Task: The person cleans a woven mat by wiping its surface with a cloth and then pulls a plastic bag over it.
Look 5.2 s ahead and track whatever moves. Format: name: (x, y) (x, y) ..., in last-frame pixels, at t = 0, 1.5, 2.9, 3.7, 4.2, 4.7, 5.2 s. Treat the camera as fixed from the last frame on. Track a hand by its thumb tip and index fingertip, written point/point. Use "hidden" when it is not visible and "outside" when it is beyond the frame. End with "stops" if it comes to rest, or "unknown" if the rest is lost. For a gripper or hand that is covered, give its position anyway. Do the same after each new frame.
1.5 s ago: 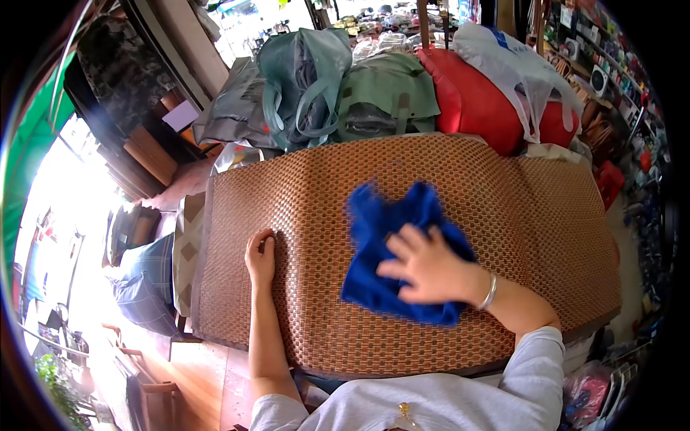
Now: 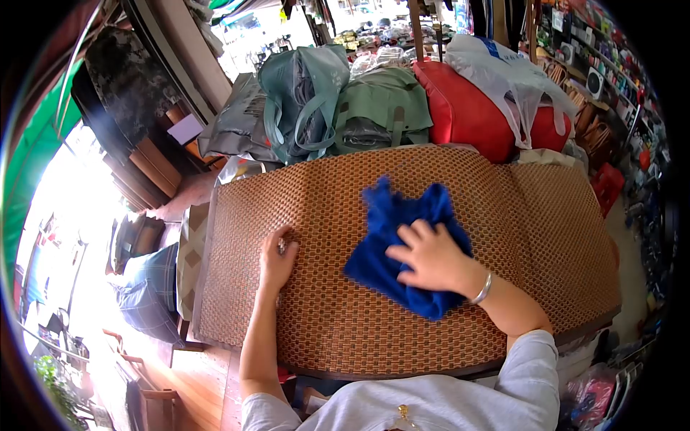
blue cloth: (408, 248) (287, 211) (345, 299) (238, 259) (365, 298) (340, 183) (462, 210)
left hand: (294, 244)/(286, 227) (293, 223)/(276, 209) (352, 344)/(340, 300) (251, 253)/(228, 247) (369, 328)/(378, 297) (354, 181)/(337, 156) (480, 223)/(487, 192)
right hand: (405, 275)/(396, 253) (480, 175)/(473, 172) (480, 177)/(473, 173) (480, 178)/(474, 175) (487, 177)/(482, 173) (491, 177)/(485, 173) (520, 195)/(517, 189)

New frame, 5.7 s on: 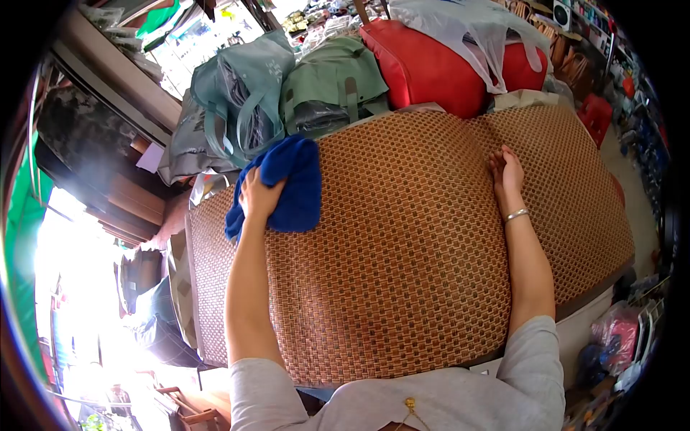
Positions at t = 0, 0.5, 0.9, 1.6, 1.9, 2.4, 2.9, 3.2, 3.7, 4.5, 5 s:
blue cloth: (280, 185) (417, 194) (295, 189) (349, 258) (280, 223) (314, 246) (302, 259) (280, 274) (284, 272) (275, 281) (325, 302)
white plastic bag with blue print: (469, 27) (469, 27) (469, 27) (469, 27) (469, 27) (469, 27) (471, 19) (462, 15) (464, 14) (475, 22) (610, 242)
left hand: (285, 180)/(261, 165) (432, 227)/(431, 185) (307, 198)/(290, 175) (338, 277)/(338, 246) (289, 241)/(268, 219) (307, 280)/(286, 254) (307, 279)/(286, 254) (307, 279)/(286, 255) (308, 278)/(287, 253) (307, 277)/(285, 253) (260, 258)/(256, 233)
right hand: (506, 151)/(501, 146) (505, 151)/(500, 144) (505, 152)/(500, 146) (505, 153)/(500, 147) (500, 149)/(496, 143) (471, 88)/(470, 79) (474, 80)/(477, 73) (482, 91)/(483, 80) (477, 93)/(473, 83) (504, 68)/(513, 70) (572, 376)/(588, 368)

